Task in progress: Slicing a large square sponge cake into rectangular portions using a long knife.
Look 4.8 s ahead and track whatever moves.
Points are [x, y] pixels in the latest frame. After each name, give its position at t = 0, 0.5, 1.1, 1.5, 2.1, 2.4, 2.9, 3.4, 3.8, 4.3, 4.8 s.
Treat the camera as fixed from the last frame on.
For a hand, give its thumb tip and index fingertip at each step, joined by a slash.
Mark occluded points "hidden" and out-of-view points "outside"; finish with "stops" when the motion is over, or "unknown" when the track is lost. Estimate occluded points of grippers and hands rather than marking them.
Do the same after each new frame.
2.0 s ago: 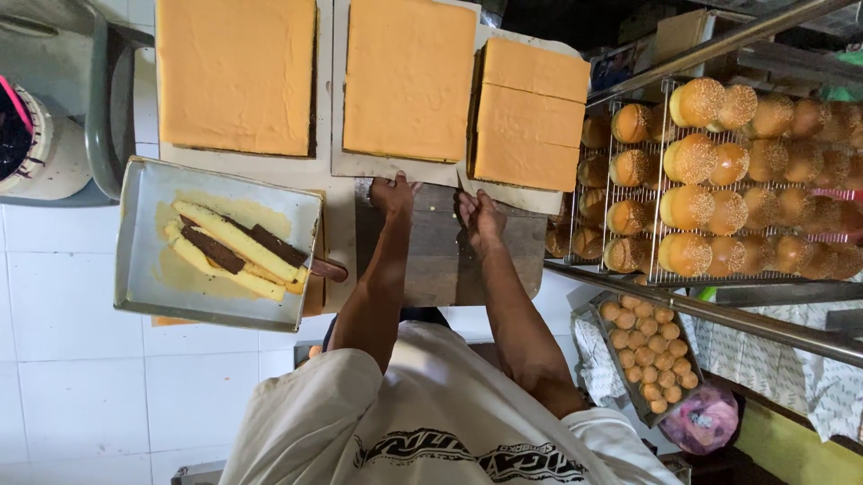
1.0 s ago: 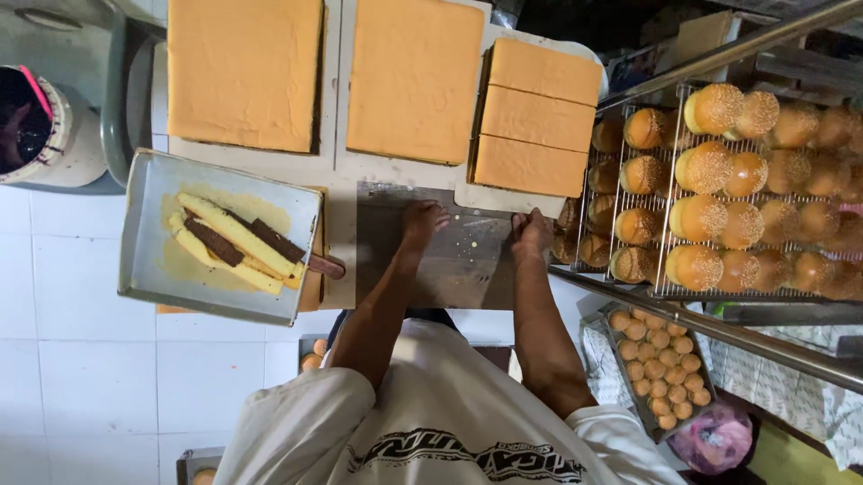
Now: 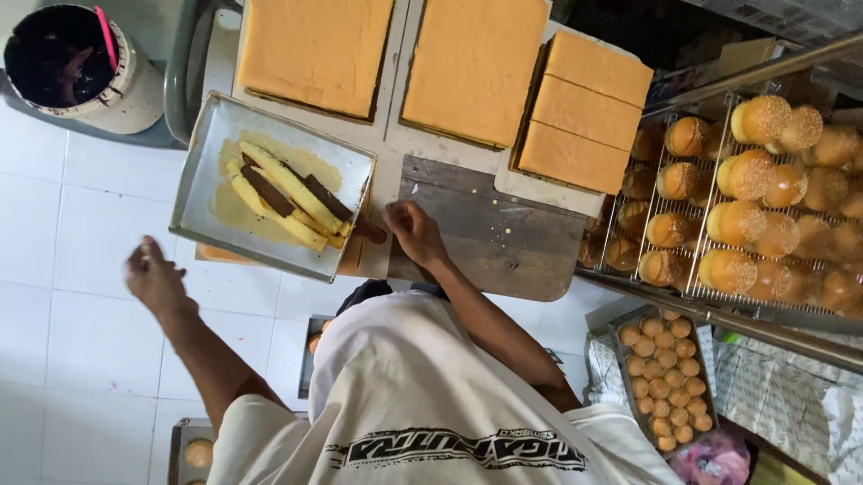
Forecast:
square metal tray with cake trimmings: [275, 189] [288, 185] [455, 213] [552, 255] [548, 245] [563, 246] [548, 234] stops
long knife with wooden handle: [367, 230] [367, 230] [367, 230] [367, 230] [367, 230] [367, 230] [327, 176] [318, 178] [430, 151] [449, 163] [447, 137]
square sponge cake with a browned edge on paper: [218, 253] [218, 253] [218, 253] [218, 253] [218, 253] [218, 253] [218, 253] [218, 253] [313, 184] stops
left hand: [142, 237]/[146, 244] [201, 225]/[188, 220] [343, 269]/[351, 259] [482, 289]/[480, 277] [486, 282]/[480, 272] [480, 290]/[476, 277] [196, 229]/[199, 230] [214, 201]/[222, 206] [229, 184]/[236, 188] [238, 189]/[239, 184] [237, 183]/[238, 180]
right hand: [384, 217]/[389, 209] [365, 204]/[378, 207] [537, 226]/[538, 224] [611, 264]/[617, 268] [602, 248]/[610, 250] [600, 243]/[608, 233] [400, 228]/[407, 204] [392, 220]/[389, 206] [421, 248]/[420, 241] [404, 230]/[417, 225] [404, 212]/[416, 210]

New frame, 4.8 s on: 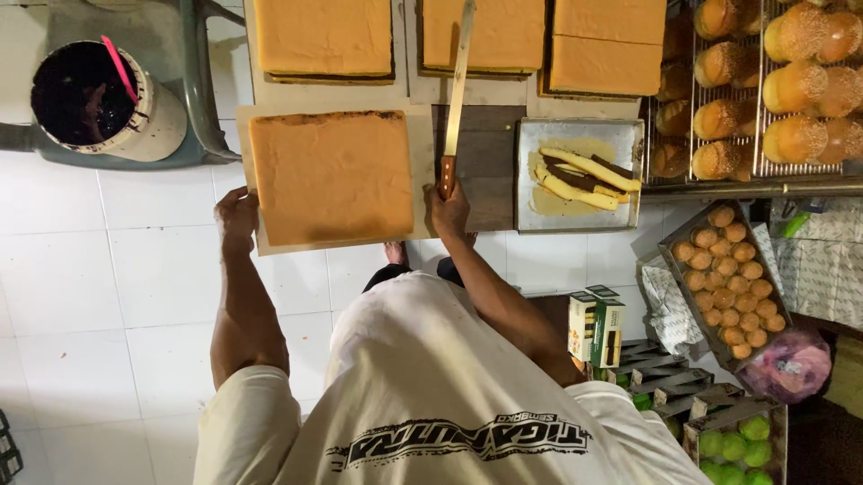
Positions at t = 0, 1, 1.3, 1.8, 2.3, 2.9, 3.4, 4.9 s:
long knife with wooden handle: [457, 97] [467, 91] [492, 107] [493, 171] [484, 197] [473, 191] stops
square sponge cake with a browned edge on paper: [332, 178] [373, 178] [394, 182] [404, 170] stops
left hand: [256, 194]/[256, 190] [286, 193]/[292, 194] [310, 192]/[307, 190] [412, 192]/[402, 157] [486, 168]/[470, 127] stops
right hand: [430, 186]/[441, 181] [466, 183]/[473, 182] [484, 186]/[494, 184] [487, 253]/[495, 229] [485, 273]/[500, 244] [478, 268]/[492, 244] [478, 266]/[491, 242] [473, 272]/[488, 245]

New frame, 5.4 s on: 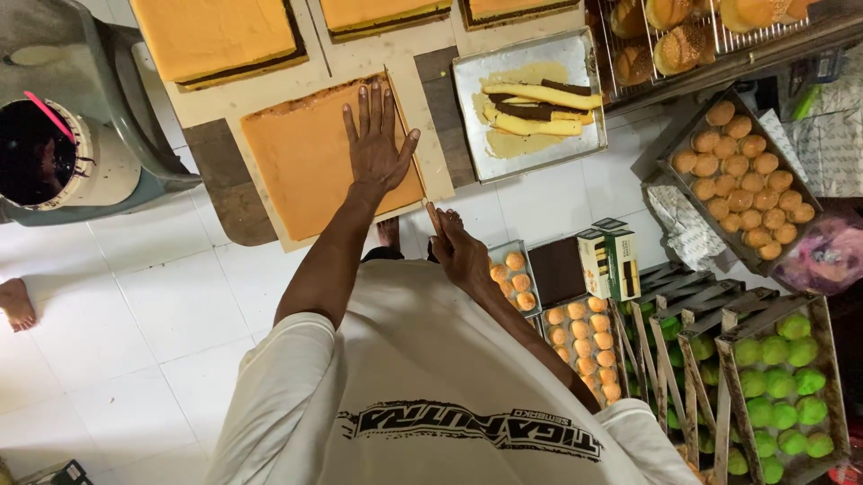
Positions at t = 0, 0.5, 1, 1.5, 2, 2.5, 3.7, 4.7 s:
long knife with wooden handle: [413, 159] [413, 156] [414, 157] [415, 157] [414, 157] [414, 160] [408, 131] [408, 130]
left hand: [418, 130]/[386, 91] [418, 129]/[387, 89] [418, 130]/[387, 90] [419, 130]/[389, 91] [418, 131]/[388, 92] [414, 132]/[385, 93] [427, 208]/[392, 126] [425, 206]/[393, 126]
right hand: [435, 241]/[441, 210] [435, 240]/[442, 210] [435, 241]/[443, 210] [435, 241]/[442, 210] [436, 240]/[442, 209] [438, 241]/[444, 209] [432, 213]/[435, 172] [429, 200]/[431, 163]

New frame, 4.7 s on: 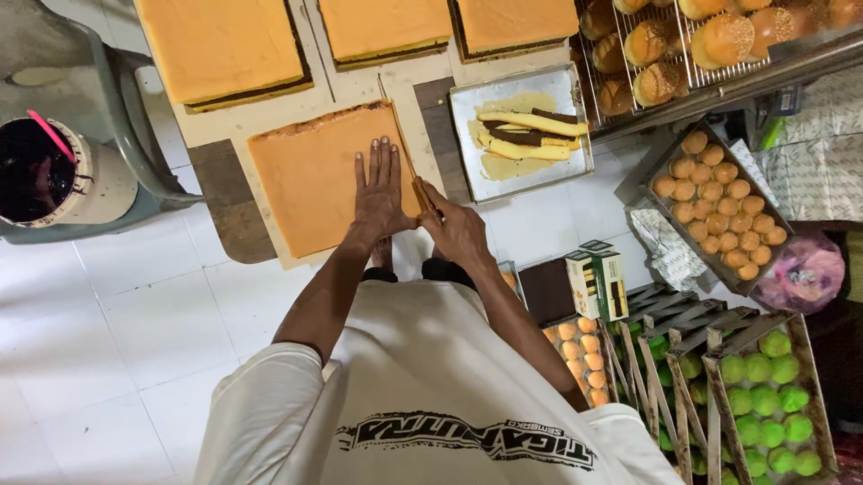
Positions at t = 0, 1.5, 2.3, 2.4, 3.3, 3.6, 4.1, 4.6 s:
long knife with wooden handle: [406, 151] [411, 177] [417, 196] [413, 184] [414, 178] [419, 194] [415, 176] [413, 179]
left hand: [422, 223]/[391, 146] [423, 214]/[392, 150] [421, 203]/[393, 148] [422, 212]/[392, 149] [426, 214]/[394, 149] [418, 218]/[394, 152] [425, 214]/[394, 153] [426, 214]/[394, 153]
right hand: [426, 218]/[428, 182] [431, 245]/[431, 206] [435, 265]/[435, 228] [431, 253]/[433, 218] [433, 246]/[436, 216] [438, 259]/[441, 231] [431, 240]/[433, 207] [433, 245]/[431, 210]

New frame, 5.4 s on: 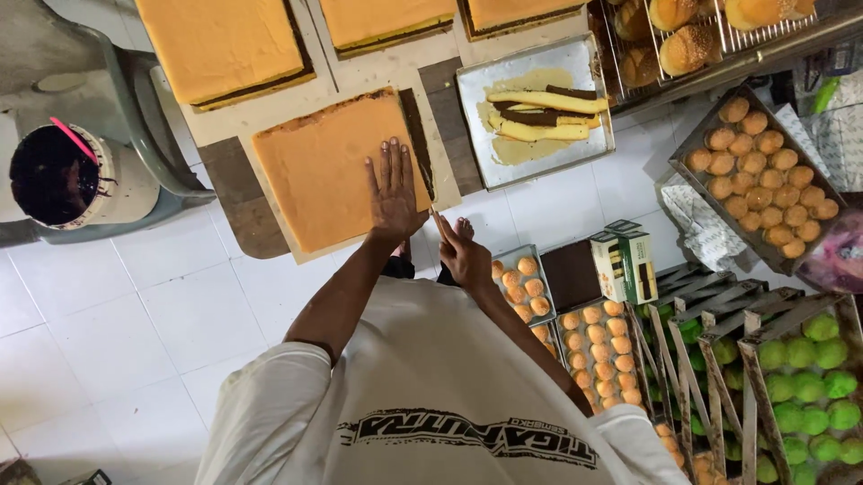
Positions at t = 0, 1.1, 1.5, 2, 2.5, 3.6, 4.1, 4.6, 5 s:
long knife with wooden handle: [423, 182] [432, 177] [444, 181] [412, 122] [355, 127] [365, 123] [370, 119] [447, 88] [497, 128]
long yellow and chocolate cake strip: [419, 144] [430, 137] [443, 138] [448, 139] [429, 129] [461, 126] [546, 101] stops
left hand: [436, 209]/[401, 148] [431, 213]/[403, 148] [435, 219]/[402, 156] [444, 218]/[447, 217] [404, 214]/[402, 205] [407, 208]/[404, 201] [410, 207]/[407, 199] [456, 200]/[450, 175] [329, 193]/[327, 175]
right hand: [444, 246]/[444, 215] [455, 250]/[457, 218] [467, 249]/[474, 223] [467, 212]/[457, 215] [420, 160]/[447, 132] [454, 142]/[473, 119] [544, 130]/[560, 102] [452, 223]/[443, 189] [475, 215]/[476, 199]

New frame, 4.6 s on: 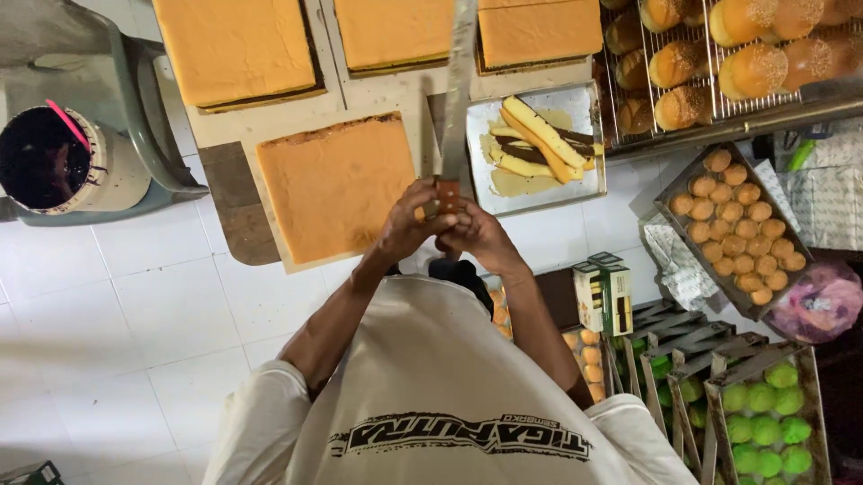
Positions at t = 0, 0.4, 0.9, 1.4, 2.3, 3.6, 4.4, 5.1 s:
long knife with wooden handle: [456, 115] [496, 157] [491, 162] [498, 158] [460, 98] [496, 248] [503, 238] [506, 243]
square sponge cake with a browned edge on paper: [340, 189] [340, 189] [342, 185] [344, 180] [369, 198] [378, 221] [381, 220] [385, 222]
left hand: [452, 220]/[449, 196] [329, 200]/[330, 182] [256, 201]/[256, 195] [276, 199]/[271, 202] [345, 271]/[354, 268] [389, 294]/[399, 291] [394, 317]/[403, 310] [359, 131]/[362, 123]
right hand: [446, 242]/[440, 209] [466, 237]/[469, 221] [443, 230]/[456, 225] [447, 221]/[457, 221] [463, 164]/[472, 157] [430, 284]/[442, 280] [431, 284]/[450, 268] [432, 286]/[448, 273]

